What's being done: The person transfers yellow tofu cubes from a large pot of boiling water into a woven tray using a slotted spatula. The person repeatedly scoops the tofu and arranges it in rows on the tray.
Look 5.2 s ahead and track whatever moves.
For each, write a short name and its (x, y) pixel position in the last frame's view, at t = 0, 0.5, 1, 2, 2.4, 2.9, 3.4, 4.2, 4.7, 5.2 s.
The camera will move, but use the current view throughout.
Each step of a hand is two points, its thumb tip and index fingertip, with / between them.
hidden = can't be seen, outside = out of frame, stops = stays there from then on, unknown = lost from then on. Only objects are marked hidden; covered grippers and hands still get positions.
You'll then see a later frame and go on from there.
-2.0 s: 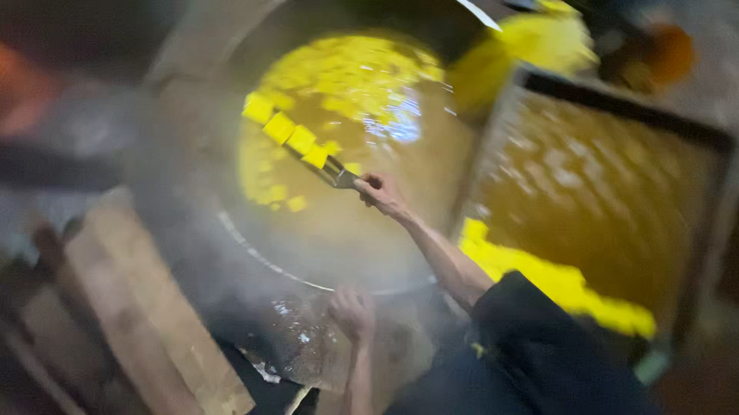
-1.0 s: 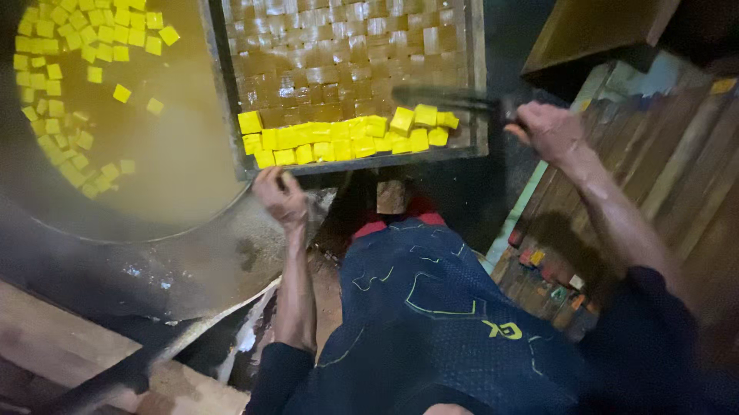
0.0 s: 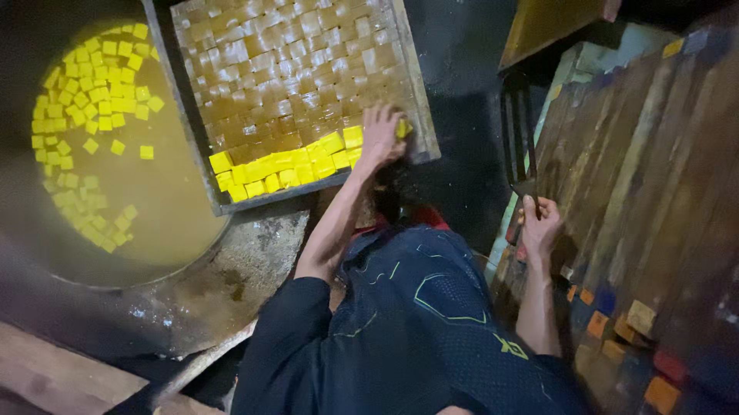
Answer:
black slotted spatula: (521, 150) (523, 132) (383, 79) (285, 91) (101, 156) (131, 136) (81, 127) (119, 173) (50, 179) (204, 109)
row of four yellow tofu cubes: (376, 131) (356, 123) (356, 123) (356, 123) (356, 123) hidden hidden hidden hidden hidden
row of yellow tofu cubes: hidden hidden hidden hidden hidden hidden (60, 119) (107, 175) (25, 177) (179, 104)
left hand: (403, 141)/(406, 109) (315, 120)/(311, 112) (260, 211)/(271, 207) (179, 229)/(171, 232) (172, 225)/(169, 227) (188, 226)/(188, 229) (201, 223)/(203, 229) (188, 221)/(187, 227) (204, 226)/(196, 228) (182, 226)/(177, 229)
right hand: (527, 195)/(528, 199) (534, 178)/(536, 179) (415, 131)/(411, 112) (311, 133)/(326, 135) (132, 166)/(153, 176) (145, 147)/(165, 148) (100, 131)/(122, 127) (128, 176)/(145, 171) (78, 184)/(93, 181) (240, 118)/(255, 108)

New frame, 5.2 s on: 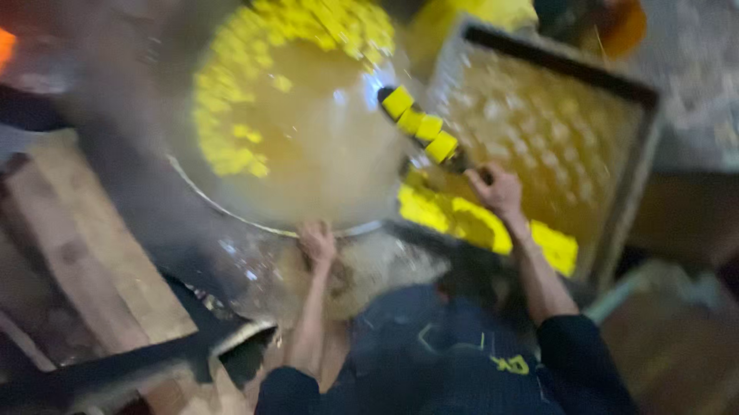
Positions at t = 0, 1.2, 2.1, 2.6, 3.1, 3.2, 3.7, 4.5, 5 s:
black slotted spatula: (436, 143) (513, 205) (542, 201) (513, 189) (556, 216) (565, 223) (569, 227) (266, 145) (330, 110)
row of yellow tofu cubes: (420, 124) (463, 195) (469, 197) (460, 198) (466, 199) (467, 200) (470, 200) (437, 179) (437, 179)
left hand: (329, 211)/(315, 207) (425, 196)/(422, 181) (468, 193)/(466, 169) (433, 196)/(434, 194) (469, 191)/(459, 170) (473, 181)/(470, 162) (461, 214)/(463, 190) (316, 202)/(300, 198) (335, 222)/(314, 213)
right hand: (466, 173)/(478, 172) (544, 239)/(549, 231) (566, 249)/(575, 242) (542, 230)/(551, 220) (567, 265)/(576, 262) (570, 276)/(580, 273) (572, 286)/(579, 285) (288, 156)/(307, 168) (320, 124)/(332, 135)

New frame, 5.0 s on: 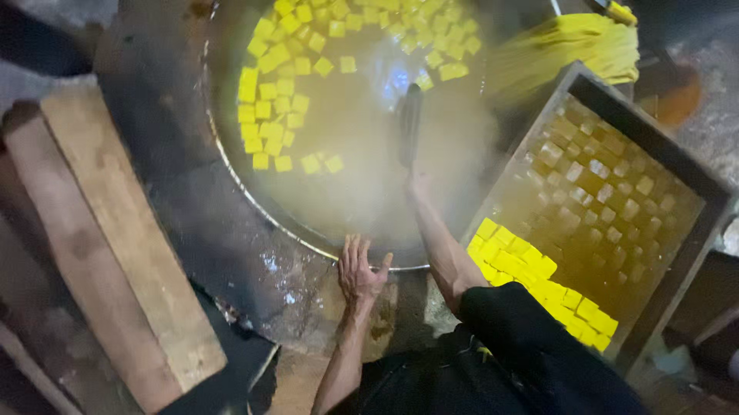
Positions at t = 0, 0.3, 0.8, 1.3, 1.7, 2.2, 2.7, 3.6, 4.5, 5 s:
black slotted spatula: (410, 134) (427, 127) (425, 94) (405, 65) (366, 112) (385, 44) (571, 283) (641, 329) (632, 389) (629, 406)
row of yellow tofu cubes: hidden hidden hidden (402, 43) (357, 109) outside (515, 226) (516, 249) (501, 239) (520, 254)
left hand: (390, 256)/(367, 239) (390, 259)/(363, 242) (386, 260)/(354, 241) (386, 255)/(358, 243) (387, 254)/(361, 243) (380, 252)/(350, 234) (369, 267)/(360, 260) (574, 269)/(587, 252) (574, 264)/(545, 248) (610, 304)/(610, 291)
right hand: (397, 147)/(401, 159) (415, 135)/(417, 146) (419, 118)/(420, 128) (400, 113)/(403, 121) (374, 117)/(379, 124) (398, 82)/(396, 91) (591, 320)/(596, 314) (644, 371)/(655, 373) outside outside

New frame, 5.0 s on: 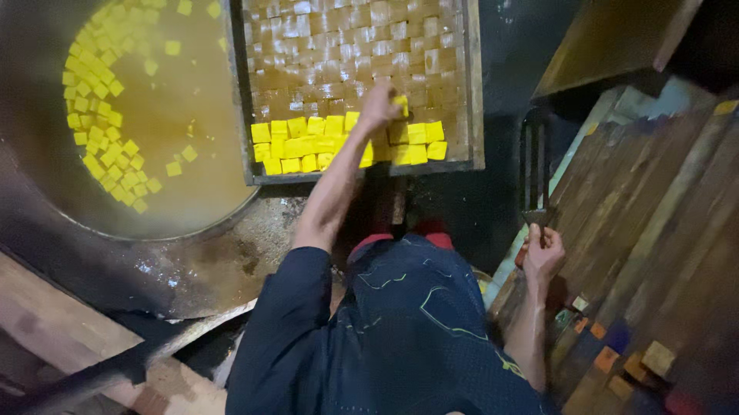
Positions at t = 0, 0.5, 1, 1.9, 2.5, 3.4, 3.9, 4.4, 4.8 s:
black slotted spatula: (535, 178) (537, 155) (357, 79) (135, 115) (64, 77) (424, 113) (329, 95) (308, 93) (214, 42)
row of yellow tofu cubes: (374, 116) (366, 103) (366, 103) hidden hidden hidden hidden hidden hidden
row of yellow tofu cubes: hidden hidden hidden hidden (56, 55) (395, 93) (296, 94) (278, 105) (274, 109)
left hand: (405, 99)/(399, 87) (310, 104)/(308, 93) (199, 198)/(193, 201) (214, 194)/(198, 191) (209, 197)/(198, 199) (194, 227)/(189, 227) (248, 215)/(245, 211) (230, 240)/(229, 241) (217, 194)/(202, 192)
right hand: (534, 222)/(535, 226) (537, 201)/(539, 205) (390, 119)/(398, 120) (141, 120)/(160, 127) (60, 86)/(90, 91) (454, 138)/(476, 127) (361, 111)/(366, 96) (366, 108)/(352, 96) (250, 92)/(254, 88)

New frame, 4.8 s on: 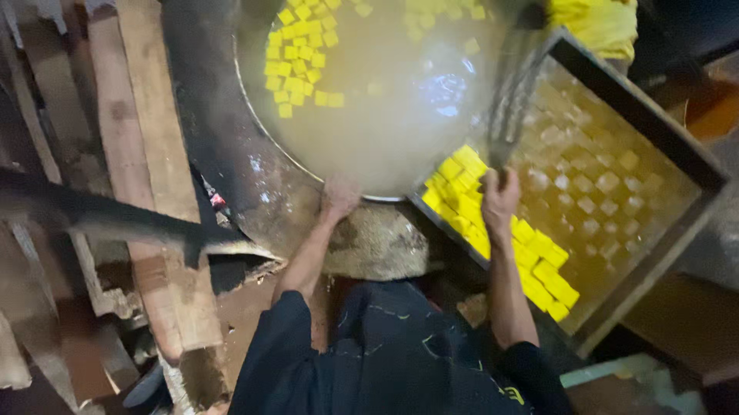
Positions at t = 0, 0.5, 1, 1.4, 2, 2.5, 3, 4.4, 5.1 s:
black slotted spatula: (509, 115) (376, 60) outside (399, 49) (587, 346) (615, 393) (477, 397) (578, 226) (354, 88)
pair of yellow tofu cubes: hidden hidden outside outside (607, 301) (577, 304) (572, 304) (575, 290) (575, 290)
left hand: (364, 181)/(352, 166) (374, 188)/(351, 172) (374, 194)/(358, 176) (370, 191)/(351, 183) (349, 196)/(342, 190) (513, 260)/(515, 246) (581, 318)/(608, 316) (354, 186)/(341, 171) (351, 179)/(340, 165)
right hand: (491, 167)/(491, 163) (382, 50)/(385, 63) (345, 9)/(352, 33) (417, 85)/(416, 92) (575, 390)/(581, 394) outside outside (553, 280)/(541, 287) (372, 103)/(386, 115)

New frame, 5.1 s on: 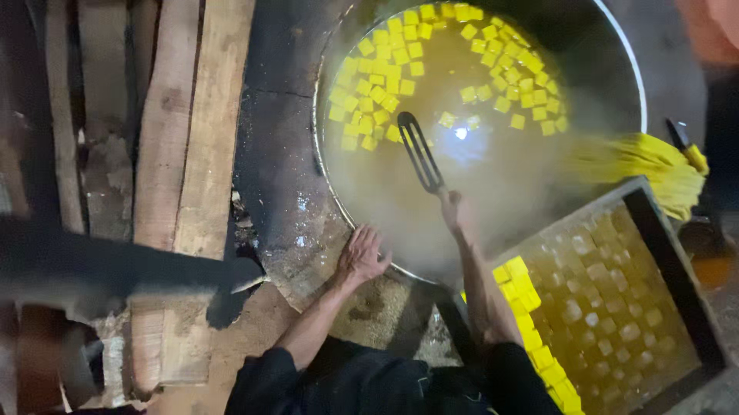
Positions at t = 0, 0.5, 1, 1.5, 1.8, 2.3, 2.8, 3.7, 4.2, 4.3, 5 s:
black slotted spatula: (424, 160) (397, 106) (396, 135) (428, 105) (435, 74) (541, 263) (556, 318) outside outside (642, 404) (462, 165)
row of yellow tofu cubes: hidden (377, 93) (388, 107) (425, 93) (433, 54) (543, 241) (551, 295) (538, 286) stops
left hand: (393, 250)/(383, 227) (395, 259)/(381, 233) (393, 263)/(380, 239) (394, 259)/(382, 236) (391, 261)/(376, 230) (388, 265)/(376, 235) (390, 259)/(382, 244) (523, 358)/(550, 353) (390, 276)/(386, 258) (382, 266)/(372, 243) (394, 260)/(393, 241)
right hand: (439, 184)/(445, 196) (407, 118)/(417, 121) (407, 158)/(406, 171) (427, 113)/(446, 118) (436, 101)/(433, 110) (546, 310)/(545, 311) (560, 350)/(571, 353) outside outside outside (461, 185)/(453, 197)

